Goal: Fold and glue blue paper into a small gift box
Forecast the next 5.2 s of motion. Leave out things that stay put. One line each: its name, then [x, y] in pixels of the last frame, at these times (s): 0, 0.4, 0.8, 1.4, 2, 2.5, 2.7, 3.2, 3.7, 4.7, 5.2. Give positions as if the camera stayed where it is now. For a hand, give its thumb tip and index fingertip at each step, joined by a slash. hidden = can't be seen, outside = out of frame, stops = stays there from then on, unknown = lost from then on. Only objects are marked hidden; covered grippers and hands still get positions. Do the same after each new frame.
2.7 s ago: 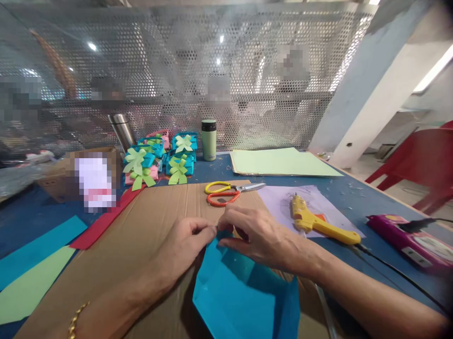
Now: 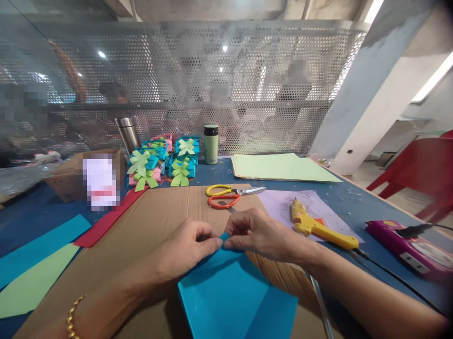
folded blue paper: [236, 297] [236, 288] [234, 290] [226, 291] [225, 291] [226, 292] [225, 292] [232, 291] [235, 291] [234, 292] [237, 299]
left hand: [224, 242]/[219, 255] [224, 234]/[217, 246] [221, 235]/[209, 246] [218, 235]/[214, 245] [215, 235]/[214, 244] [218, 234]/[210, 245] [224, 230]/[209, 244] [224, 227]/[213, 247] [224, 227]/[214, 246] [221, 228]/[217, 241] [223, 234]/[219, 245]
right hand: [225, 246]/[232, 246] [225, 233]/[226, 236] [224, 232]/[220, 234] [231, 233]/[221, 239] [235, 233]/[222, 239] [235, 234]/[223, 242] [232, 234]/[221, 240] [225, 231]/[227, 240] [224, 236]/[232, 243] [224, 237]/[235, 243] [225, 238]/[238, 248]

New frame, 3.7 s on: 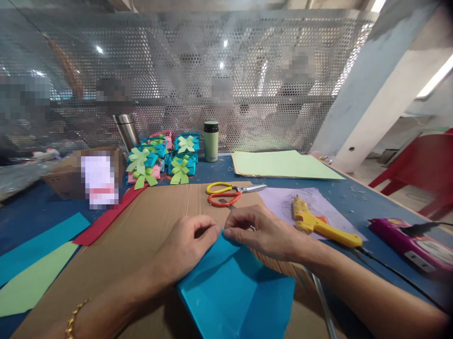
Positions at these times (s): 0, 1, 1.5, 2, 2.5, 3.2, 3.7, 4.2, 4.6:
folded blue paper: [236, 290] [235, 291] [238, 298] [236, 297] [245, 301] [253, 301] [239, 241] [227, 247] [223, 274]
left hand: [224, 225]/[214, 244] [221, 226]/[217, 239] [223, 233]/[219, 244] [222, 233]/[215, 245] [223, 241]/[218, 251] [230, 236]/[218, 250] [212, 206]/[207, 214] [214, 210]/[211, 211] [222, 214]/[219, 232]
right hand: [225, 234]/[233, 241] [224, 236]/[236, 241] [226, 237]/[239, 246] [225, 231]/[237, 244] [227, 239]/[236, 248] [231, 240]/[246, 250] [244, 194]/[238, 198] [230, 207]/[239, 216] [222, 226]/[232, 231]

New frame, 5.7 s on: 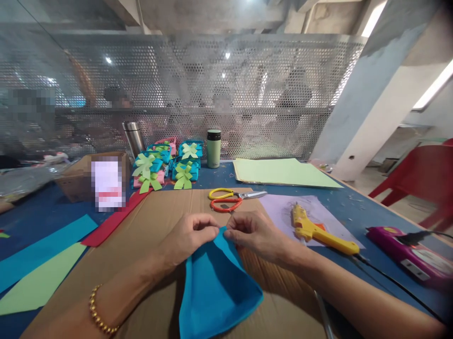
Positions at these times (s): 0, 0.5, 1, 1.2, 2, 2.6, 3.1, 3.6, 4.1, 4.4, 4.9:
folded blue paper: [217, 287] [223, 289] [224, 291] [223, 291] [220, 292] [219, 291] [220, 295] stops
left hand: [220, 231]/[221, 236] [218, 237]/[214, 239] [218, 236]/[213, 238] [218, 235]/[214, 238] [214, 235]/[216, 238] [222, 230]/[215, 241] [222, 232]/[213, 246] [222, 234]/[216, 246] [220, 233]/[210, 245] stops
right hand: [222, 234]/[232, 240] [223, 235]/[226, 239] [226, 236]/[222, 239] [226, 236]/[220, 239] [228, 235]/[218, 244] [225, 233]/[218, 240] [222, 237]/[234, 250] [223, 240]/[231, 249] [226, 240]/[228, 249] stops

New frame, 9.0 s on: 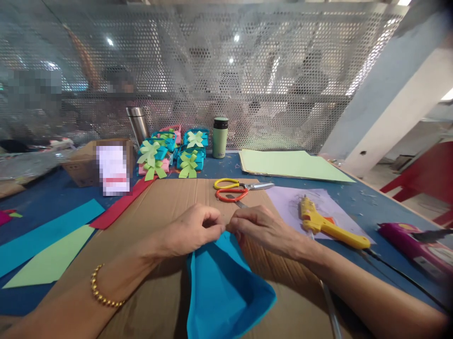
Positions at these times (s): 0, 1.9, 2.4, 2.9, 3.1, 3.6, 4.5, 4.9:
folded blue paper: [226, 286] [229, 228] [227, 230] [236, 250] [238, 262] [241, 268] [239, 262] [235, 252]
left hand: [224, 229]/[216, 238] [220, 202]/[215, 205] [221, 204]/[215, 207] [229, 215]/[222, 217] [235, 227]/[226, 228] [234, 216]/[224, 229] [231, 217]/[225, 226] [224, 208]/[220, 219]
right hand: [232, 224]/[241, 240] [243, 204]/[247, 211] [240, 203]/[252, 213] [240, 194]/[239, 213] [232, 215]/[240, 226] [233, 223]/[241, 229] [236, 211]/[248, 223] [243, 210]/[233, 208]

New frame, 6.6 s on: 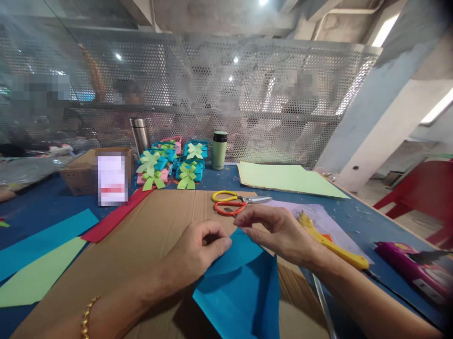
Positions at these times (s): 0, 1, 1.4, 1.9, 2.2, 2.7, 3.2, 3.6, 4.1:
folded blue paper: [241, 287] [232, 289] [230, 288] [226, 293] [230, 299] [228, 297] [229, 299] [232, 307] [235, 310]
left hand: [235, 238]/[227, 253] [236, 238]/[230, 247] [235, 236]/[227, 246] [236, 245]/[232, 251] [236, 249]/[234, 255] [234, 242]/[230, 252] [235, 241]/[229, 253] [234, 243]/[226, 257] [238, 250]/[229, 264]
right hand: [242, 228]/[237, 227] [241, 232]/[239, 237] [240, 236]/[240, 240] [251, 246]/[240, 252] [245, 244]/[245, 257] [239, 242]/[242, 250] [233, 246]/[242, 255] [234, 248]/[244, 257] [240, 251]/[248, 258]

